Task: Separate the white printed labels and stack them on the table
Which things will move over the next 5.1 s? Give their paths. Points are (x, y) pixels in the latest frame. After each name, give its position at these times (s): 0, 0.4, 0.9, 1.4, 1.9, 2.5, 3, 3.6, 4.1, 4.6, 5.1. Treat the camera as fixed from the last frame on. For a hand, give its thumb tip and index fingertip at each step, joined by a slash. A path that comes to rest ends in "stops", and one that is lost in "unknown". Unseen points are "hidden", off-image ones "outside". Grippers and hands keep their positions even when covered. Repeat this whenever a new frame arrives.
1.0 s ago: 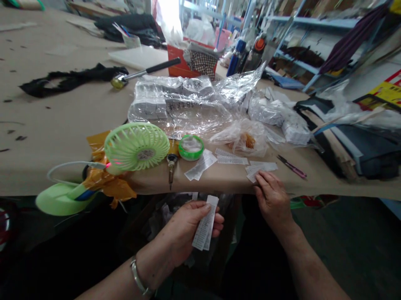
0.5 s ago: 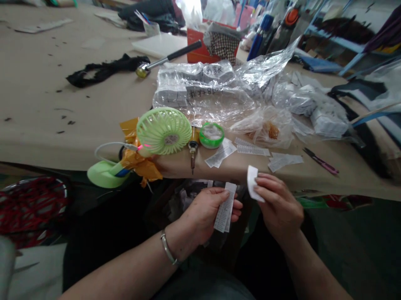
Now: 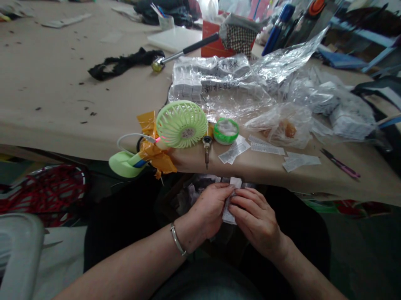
small stack of white printed labels: (232, 198) (231, 204) (237, 222) (233, 223) (226, 215) (223, 216) (217, 214) (208, 186) (206, 179) (208, 177) (208, 182)
left hand: (243, 189)/(242, 191) (241, 189)/(244, 194) (249, 208)/(254, 217) (245, 208)/(246, 213) (238, 202)/(241, 207) (236, 201)/(239, 206) (227, 197)/(231, 207) (205, 185)/(211, 187) (202, 174)/(208, 181) (203, 172)/(207, 180) (202, 182)/(207, 190)
right hand: (237, 211)/(229, 210) (244, 206)/(244, 193) (244, 216)/(238, 203) (243, 212)/(231, 196) (235, 201)/(229, 187) (231, 201)/(225, 191) (225, 194)/(225, 197) (210, 184)/(212, 190) (210, 175)/(209, 179) (211, 172)/(210, 176) (216, 182)/(213, 176)

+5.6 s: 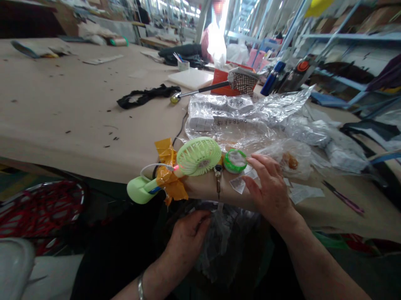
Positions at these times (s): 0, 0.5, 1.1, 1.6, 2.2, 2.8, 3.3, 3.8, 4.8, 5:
white printed label: (242, 182) (246, 186) (252, 217) (244, 233) (251, 233) (245, 235) (249, 238) (242, 231) (243, 252) (243, 249)
white printed label: hidden (274, 178) (274, 178) (269, 188) (250, 237) hidden hidden hidden hidden hidden
white printed label: hidden (306, 193) (306, 193) (306, 193) (306, 193) (303, 194) (301, 202) (241, 243) hidden hidden
left hand: (208, 219)/(214, 218) (225, 227)/(232, 230) (254, 206)/(256, 207) (248, 217)/(250, 217) (262, 219)/(260, 220) (252, 219)/(255, 221) (254, 222)/(259, 225) (251, 219)/(249, 221) (258, 235)/(261, 246) (258, 233)/(259, 243)
right hand: (244, 175)/(244, 163) (250, 197)/(245, 191) (261, 227)/(253, 225) (266, 199)/(265, 190) (254, 246)/(248, 248) (294, 213)/(299, 195) (303, 219)/(300, 213) (248, 247)/(239, 248) (250, 227)/(251, 231) (252, 230)/(249, 217)

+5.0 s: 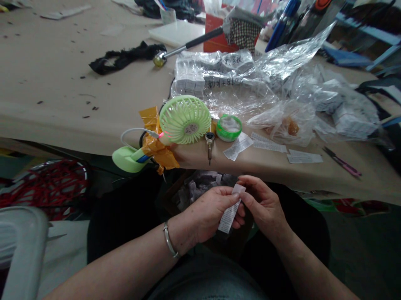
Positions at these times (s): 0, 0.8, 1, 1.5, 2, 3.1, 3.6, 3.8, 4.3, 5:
white printed label: (231, 209) (222, 205) (221, 189) (210, 175) (209, 169) hidden hidden hidden hidden hidden
white printed label: hidden hidden (232, 146) (232, 146) (232, 146) (232, 146) (242, 159) (233, 185) (233, 196) (243, 198)
white printed label: hidden hidden hidden hidden hidden hidden (268, 142) (268, 142) (261, 154) (238, 205)
left hand: (247, 195)/(248, 203) (235, 190)/(237, 201) (229, 190)/(231, 203) (208, 175)/(214, 175) (206, 169)/(212, 175) (202, 180)/(206, 174) (230, 175)/(234, 183) (241, 173)/(242, 177) (239, 183)/(241, 185) (254, 187)/(255, 189)
right hand: (241, 193)/(239, 182) (231, 187)/(231, 189) (225, 186)/(226, 189) (211, 174)/(211, 175) (212, 170)/(211, 171) (235, 163)/(235, 149) (246, 172)/(238, 172) (240, 195)/(232, 195) (258, 164)/(257, 156) (242, 207)/(236, 212)

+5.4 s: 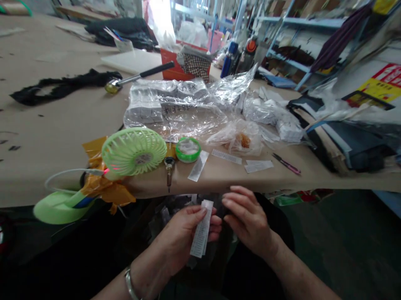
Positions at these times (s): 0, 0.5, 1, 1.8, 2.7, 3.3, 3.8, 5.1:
white printed label: (202, 228) (204, 229) (186, 230) (181, 248) (171, 251) (154, 222) (154, 206) hidden
white printed label: (258, 167) (259, 174) (191, 238) hidden hidden hidden hidden hidden
left hand: (214, 210)/(216, 211) (212, 211)/(214, 213) (201, 212)/(200, 212) (203, 218)/(206, 229) (199, 222)/(202, 227) (178, 216)/(184, 225) (166, 200)/(174, 205) (165, 210)/(170, 200)
right hand: (228, 213)/(223, 199) (259, 184)/(255, 181) (198, 238)/(189, 242) (200, 216)/(202, 217) (195, 223)/(189, 208) (175, 212)/(177, 217) (174, 199)/(173, 202) (189, 169)/(186, 156)

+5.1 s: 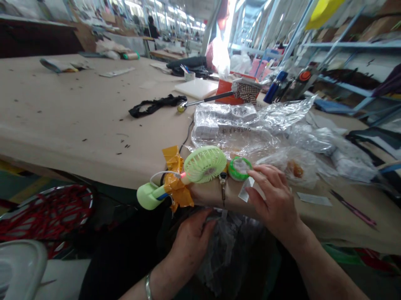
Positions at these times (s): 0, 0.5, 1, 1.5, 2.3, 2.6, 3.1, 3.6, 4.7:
white printed label: (246, 188) (248, 188) (251, 228) (243, 243) (256, 249) (257, 252) (256, 254) (247, 249) (248, 283)
white printed label: (277, 183) (277, 183) (277, 183) (269, 191) (256, 258) (251, 253) (251, 255) hidden hidden
white printed label: (315, 199) (315, 199) (315, 199) (315, 199) (315, 199) (315, 199) (313, 211) (247, 260) hidden
left hand: (214, 220)/(218, 211) (224, 231)/(231, 234) (258, 215)/(257, 216) (250, 224)/(253, 225) (268, 236)/(271, 235) (263, 232)/(267, 236) (262, 235)/(266, 240) (254, 237)/(258, 237) (267, 265)/(266, 278)
right hand: (248, 187)/(246, 174) (249, 204)/(244, 191) (259, 246)/(251, 238) (267, 206)/(269, 192) (262, 254)/(257, 262) (279, 246)/(274, 231) (315, 223)/(307, 217) (253, 264)/(245, 267) (266, 277)/(247, 255)

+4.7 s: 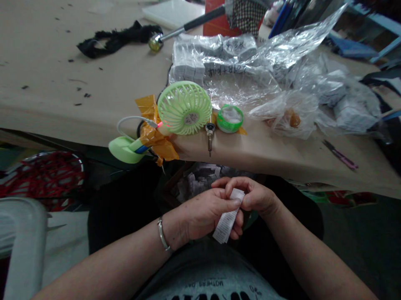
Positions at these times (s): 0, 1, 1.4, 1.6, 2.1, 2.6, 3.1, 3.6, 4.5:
white printed label: (229, 216) (219, 239) (219, 239) (218, 243) (215, 234) (211, 219) stops
left hand: (247, 202)/(245, 211) (235, 217)/(239, 231) (235, 217)/(237, 230) (234, 220)/(236, 232) (229, 214)/(232, 229) (222, 203)/(226, 213) (224, 206)/(224, 218) (224, 207)/(223, 224) (223, 205)/(223, 226)
right hand: (245, 210)/(229, 197) (230, 223)/(223, 208) (228, 222)/(220, 205) (226, 225)/(221, 205) (221, 205)/(222, 211) (223, 200)/(223, 201) (218, 201)/(220, 198) (217, 200)/(222, 203) (216, 202)/(219, 195)

